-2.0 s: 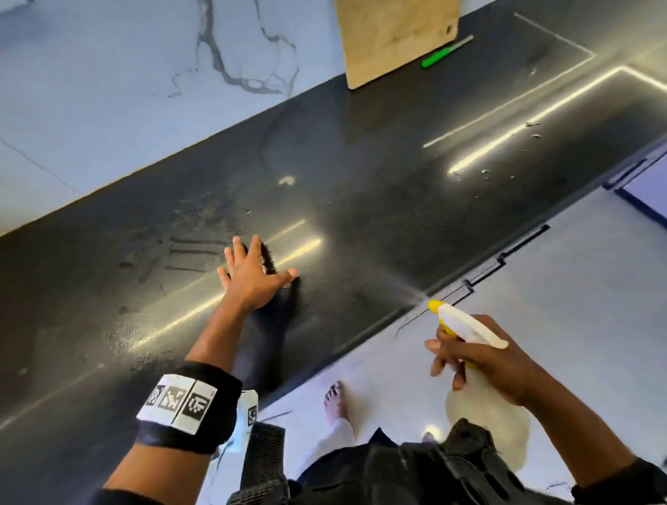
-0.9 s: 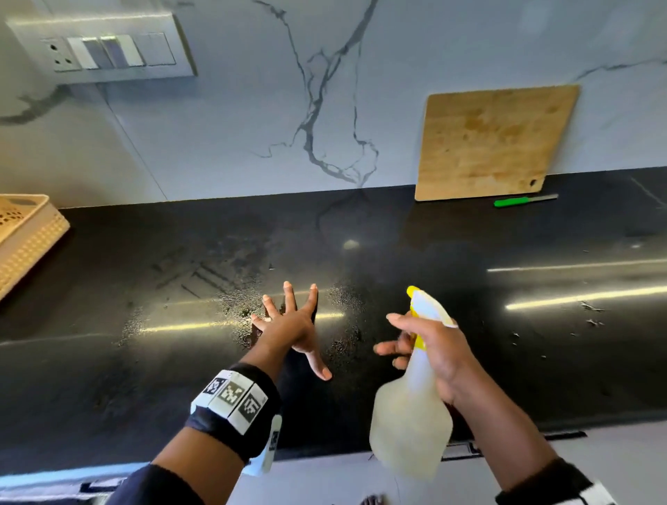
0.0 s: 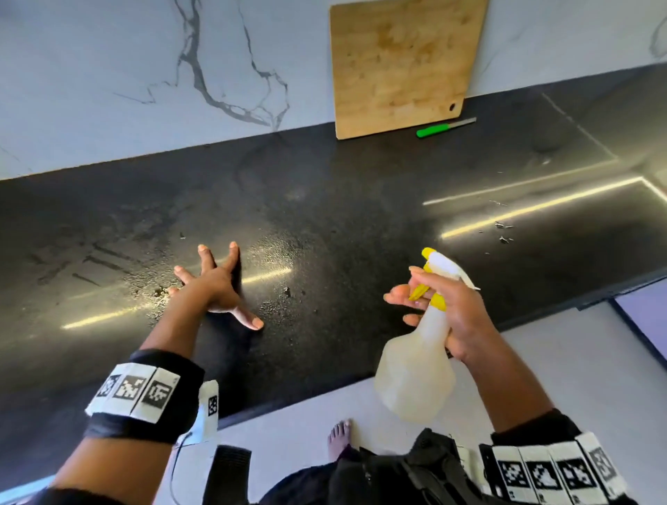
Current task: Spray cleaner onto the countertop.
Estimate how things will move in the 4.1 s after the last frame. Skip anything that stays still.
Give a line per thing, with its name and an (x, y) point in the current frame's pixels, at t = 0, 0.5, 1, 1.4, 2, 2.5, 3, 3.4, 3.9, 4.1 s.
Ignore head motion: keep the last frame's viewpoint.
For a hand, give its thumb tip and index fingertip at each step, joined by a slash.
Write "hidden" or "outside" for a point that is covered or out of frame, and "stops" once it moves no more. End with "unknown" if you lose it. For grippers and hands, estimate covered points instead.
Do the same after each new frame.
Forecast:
white spray bottle with yellow nozzle: (423, 346) (539, 429) outside outside outside outside outside outside outside outside
left hand: (261, 331)/(235, 244) (395, 300)/(380, 239) (506, 278)/(462, 216) (508, 278)/(459, 215) (573, 265)/(535, 205) (592, 241)/(555, 185) (604, 185)/(565, 141) (623, 159)/(580, 125) (657, 160)/(617, 121) (652, 164)/(614, 123)
right hand: (409, 273)/(415, 285) (503, 352)/(504, 342) (642, 320)/(631, 337) (630, 262)/(641, 275) outside outside outside outside outside outside

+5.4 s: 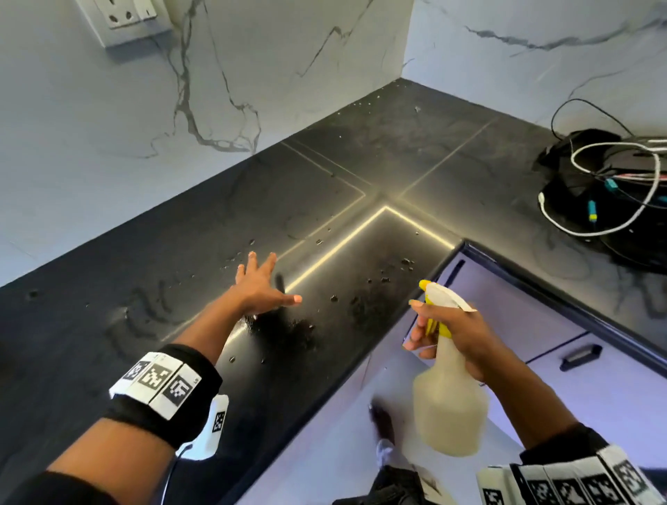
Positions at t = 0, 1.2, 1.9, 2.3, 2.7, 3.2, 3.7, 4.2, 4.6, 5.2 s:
white spray bottle with yellow nozzle: (449, 380) (340, 177) (401, 243) (397, 330) (410, 435) (450, 387) (402, 502) outside outside hidden
left hand: (300, 300)/(271, 253) (298, 264)/(247, 218) (296, 267)/(243, 248) (288, 327)/(249, 294) (310, 394)/(274, 339) (328, 422)/(281, 373) outside/(193, 487) outside outside unknown
right hand: (413, 307)/(421, 326) (290, 148)/(308, 149) (348, 192)/(363, 219) (350, 274)/(363, 303) (374, 364)/(379, 383) (452, 308)/(450, 339) outside/(340, 496) outside unknown

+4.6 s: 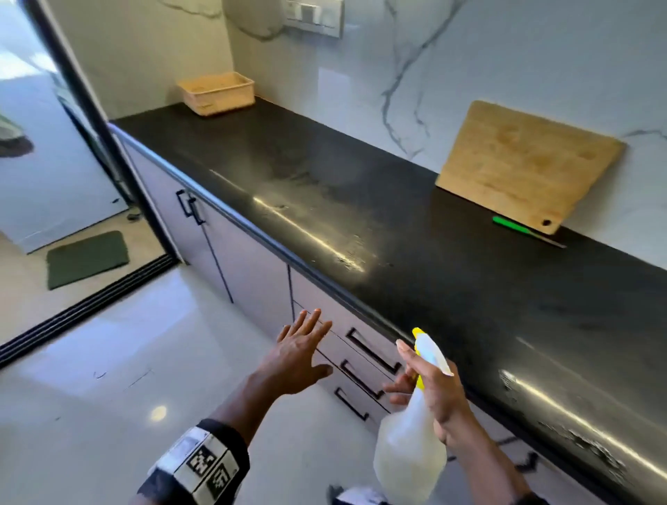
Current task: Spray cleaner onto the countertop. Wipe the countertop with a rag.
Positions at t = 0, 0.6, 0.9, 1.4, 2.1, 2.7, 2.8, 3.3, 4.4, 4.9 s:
white spray bottle with yellow nozzle: (414, 427) (255, 250) (229, 221) (172, 155) (218, 62) (237, 79) stops
yellow rag: hidden hidden hidden (201, 95) (201, 95) (201, 95) (201, 95) (203, 97) (232, 91) (293, 84)
left hand: (334, 364)/(331, 313) (210, 229)/(215, 203) (209, 192)/(216, 173) (167, 143)/(163, 130) (187, 125)/(183, 108) (185, 126)/(185, 110) (185, 126)/(185, 110) (188, 126)/(186, 109) (245, 80)/(243, 88) (237, 115)/(236, 112)
right hand: (395, 348)/(398, 353) (234, 196)/(253, 196) (213, 169)/(222, 183) (165, 111)/(167, 123) (206, 17)/(215, 29) (223, 60)/(245, 57) (223, 69)/(242, 63) (207, 95)/(209, 93) (235, 75)/(245, 95) (276, 95)/(283, 94)

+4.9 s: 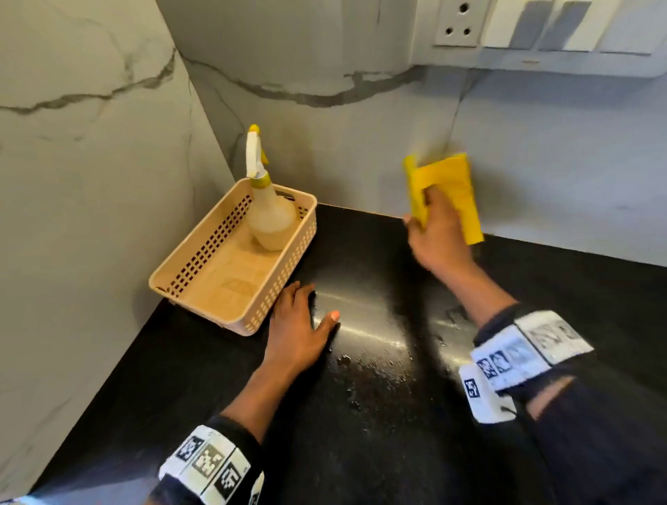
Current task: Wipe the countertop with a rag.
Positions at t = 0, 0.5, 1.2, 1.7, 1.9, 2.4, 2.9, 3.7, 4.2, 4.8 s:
yellow rag: (446, 198) (354, 262) (387, 235) (328, 295) (305, 333) (256, 391) (129, 391) outside outside (346, 441)
left hand: (343, 314)/(311, 286) (352, 316)/(306, 275) (304, 312)/(290, 299) (254, 374)/(247, 344) (225, 387)/(217, 359) (79, 457)/(91, 413) outside/(44, 453) outside/(88, 455) (250, 499)/(249, 438) (277, 477)/(270, 421)
right hand: (395, 226)/(406, 216) (335, 296)/(321, 273) (355, 257)/(354, 237) (292, 333)/(290, 298) (274, 375)/(271, 333) (185, 380)/(236, 353) (83, 437)/(105, 385) outside outside outside/(310, 451)

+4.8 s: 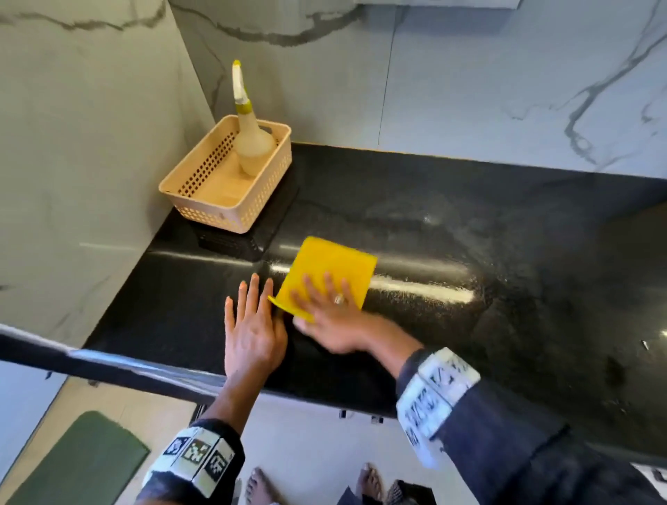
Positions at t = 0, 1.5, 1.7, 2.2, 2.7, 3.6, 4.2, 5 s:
yellow rag: (326, 279) (388, 188) (372, 189) (348, 165) (415, 172) (406, 197) (391, 284) (541, 232)
left hand: (279, 309)/(269, 282) (360, 243)/(330, 191) (360, 243)/(328, 191) (359, 247)/(330, 198) (361, 242)/(329, 188) (303, 246)/(293, 214) (376, 245)/(357, 229) (509, 272)/(472, 214)
right hand: (305, 325)/(301, 296) (353, 195)/(364, 184) (358, 204)/(356, 189) (324, 185)/(324, 175) (379, 185)/(386, 173) (388, 215)/(388, 200) (398, 323)/(378, 300) (531, 258)/(511, 239)

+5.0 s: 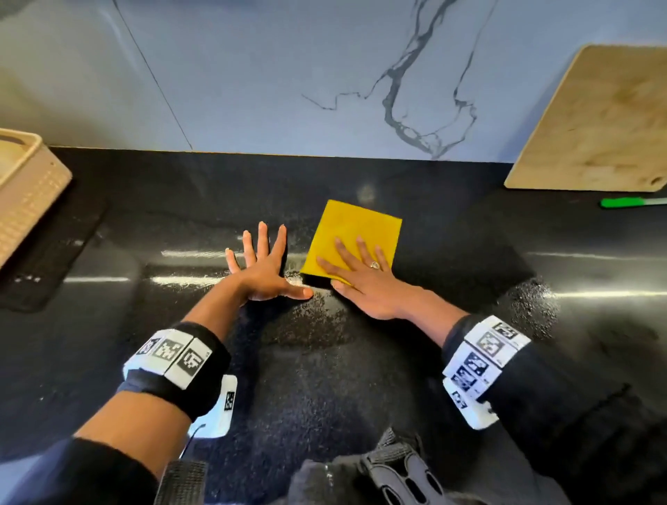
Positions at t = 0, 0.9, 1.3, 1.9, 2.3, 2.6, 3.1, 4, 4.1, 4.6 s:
yellow rag: (352, 245) (286, 179) (376, 216) (310, 273) (366, 382) (205, 426) (166, 463) (134, 485) (250, 483) (350, 484)
left hand: (314, 298)/(284, 228) (317, 298)/(276, 224) (317, 294)/(280, 225) (227, 382)/(219, 308) (161, 425)/(177, 355) (137, 473)/(161, 393) (116, 473)/(149, 404) outside (71, 475)/(63, 410) (334, 425)/(355, 363)
right hand: (340, 278)/(325, 255) (275, 207)/(263, 192) (362, 250)/(350, 225) (274, 308)/(276, 275) (323, 414)/(348, 371) (174, 493)/(181, 443) outside/(125, 495) outside outside outside/(336, 462)

